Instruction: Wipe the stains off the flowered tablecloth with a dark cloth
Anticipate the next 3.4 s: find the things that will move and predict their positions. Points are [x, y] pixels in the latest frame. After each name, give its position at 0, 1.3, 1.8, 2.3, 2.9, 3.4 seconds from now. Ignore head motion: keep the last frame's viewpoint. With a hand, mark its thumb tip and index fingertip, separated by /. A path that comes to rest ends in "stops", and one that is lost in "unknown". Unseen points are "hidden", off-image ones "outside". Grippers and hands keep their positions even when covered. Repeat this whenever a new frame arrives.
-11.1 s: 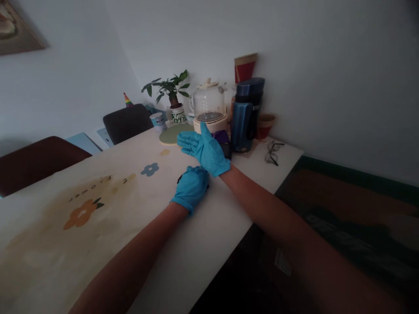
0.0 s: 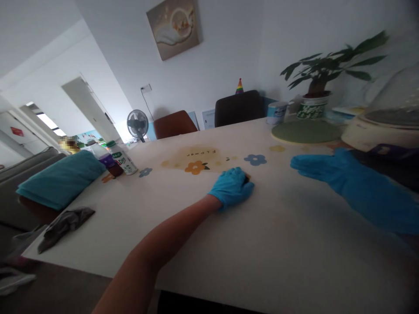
dark wiping cloth: [244, 181] [110, 198] [139, 199] [198, 202] [185, 203] [125, 215]
left hand: [250, 183]/[244, 183] [116, 183]/[117, 184] [140, 200]/[142, 189] [183, 184]/[184, 177] [90, 198]/[98, 195] [81, 201]/[91, 198]

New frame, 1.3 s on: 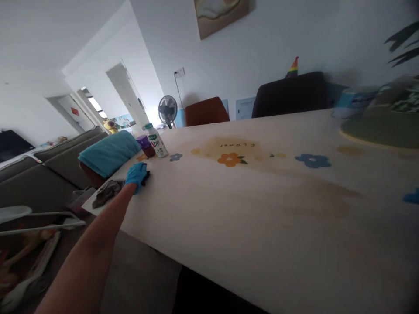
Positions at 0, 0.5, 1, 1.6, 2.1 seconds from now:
dark wiping cloth: [144, 176] [169, 182] [233, 198] [216, 196] [156, 195]
left hand: [150, 164]/[150, 165] [170, 184]/[172, 173] [219, 176]/[218, 169] [130, 173]/[136, 172] [123, 175]/[130, 173]

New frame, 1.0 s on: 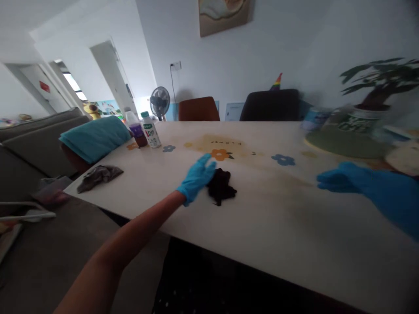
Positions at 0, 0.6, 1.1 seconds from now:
dark wiping cloth: [221, 186] [207, 184] [149, 182]
left hand: [212, 166]/[210, 161] [123, 159]/[130, 158] [116, 160]/[124, 159]
right hand: [341, 164]/[321, 175] [194, 193]/[200, 174] [137, 189]/[141, 176]

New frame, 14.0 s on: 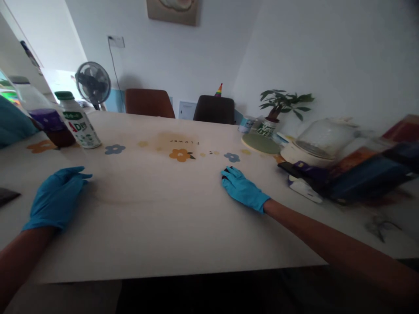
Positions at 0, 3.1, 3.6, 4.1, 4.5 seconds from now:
dark wiping cloth: [228, 175] [185, 153] [121, 151] [159, 162] [206, 173]
left hand: [81, 179]/[86, 172] [82, 176]/[76, 163] unknown
right hand: [220, 181]/[217, 175] [184, 154]/[182, 151] [118, 152]/[117, 148] [156, 165]/[152, 161] [206, 180]/[199, 173]

